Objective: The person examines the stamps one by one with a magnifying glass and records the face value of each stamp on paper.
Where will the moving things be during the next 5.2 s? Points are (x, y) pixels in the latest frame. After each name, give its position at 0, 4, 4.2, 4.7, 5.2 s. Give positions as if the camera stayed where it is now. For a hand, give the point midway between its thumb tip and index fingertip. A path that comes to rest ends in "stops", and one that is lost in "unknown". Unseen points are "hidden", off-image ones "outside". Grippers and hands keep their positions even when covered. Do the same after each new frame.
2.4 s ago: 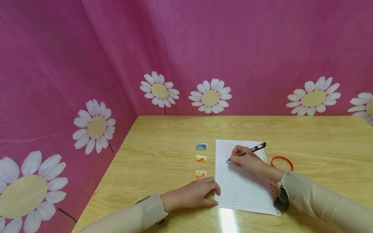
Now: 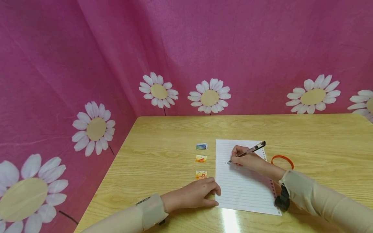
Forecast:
black ballpoint pen: (247, 152) (255, 154) (259, 155) (268, 156) (277, 156)
right hand: (233, 158) (238, 157) (241, 159) (249, 160) (256, 160)

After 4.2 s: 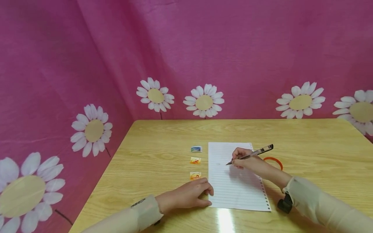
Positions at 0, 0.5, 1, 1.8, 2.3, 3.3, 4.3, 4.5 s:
black ballpoint pen: (250, 155) (259, 157) (267, 157) (281, 158) (291, 159) (316, 160) (321, 160) (323, 163)
right hand: (233, 160) (241, 161) (247, 161) (258, 160) (267, 160) (287, 160) (291, 156) (293, 156)

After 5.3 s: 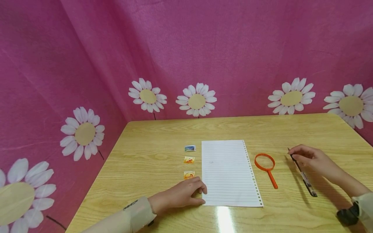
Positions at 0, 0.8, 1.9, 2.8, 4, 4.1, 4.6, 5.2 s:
black ballpoint pen: (301, 172) (294, 177) (293, 174) stops
orange magnifying glass: (268, 170) (268, 170) (268, 170) (268, 170) (267, 166) (267, 165) (265, 162) (262, 162)
left hand: (207, 195) (207, 195) (190, 159) stops
right hand: (288, 152) (280, 157) (277, 166) (270, 178) (274, 173) (274, 173) (273, 170) (270, 168)

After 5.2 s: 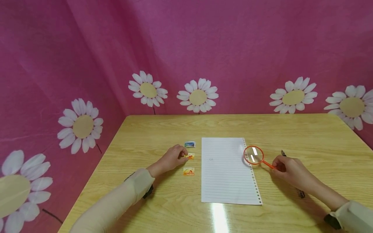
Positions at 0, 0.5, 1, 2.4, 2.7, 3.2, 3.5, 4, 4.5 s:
orange magnifying glass: (262, 161) (256, 160) (252, 159) (238, 157) (234, 157) (226, 157) (222, 157) (216, 157) (211, 157)
right hand: (271, 167) (265, 165) (260, 163) (247, 160) (243, 159) (236, 159) (233, 159) (228, 158) (222, 157)

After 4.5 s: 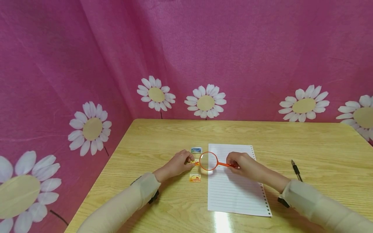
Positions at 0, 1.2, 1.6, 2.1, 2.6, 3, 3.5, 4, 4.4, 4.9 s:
orange magnifying glass: (218, 163) hidden (211, 163) (212, 163) (218, 163) (225, 163) (233, 164) (241, 165) (248, 165) (256, 167)

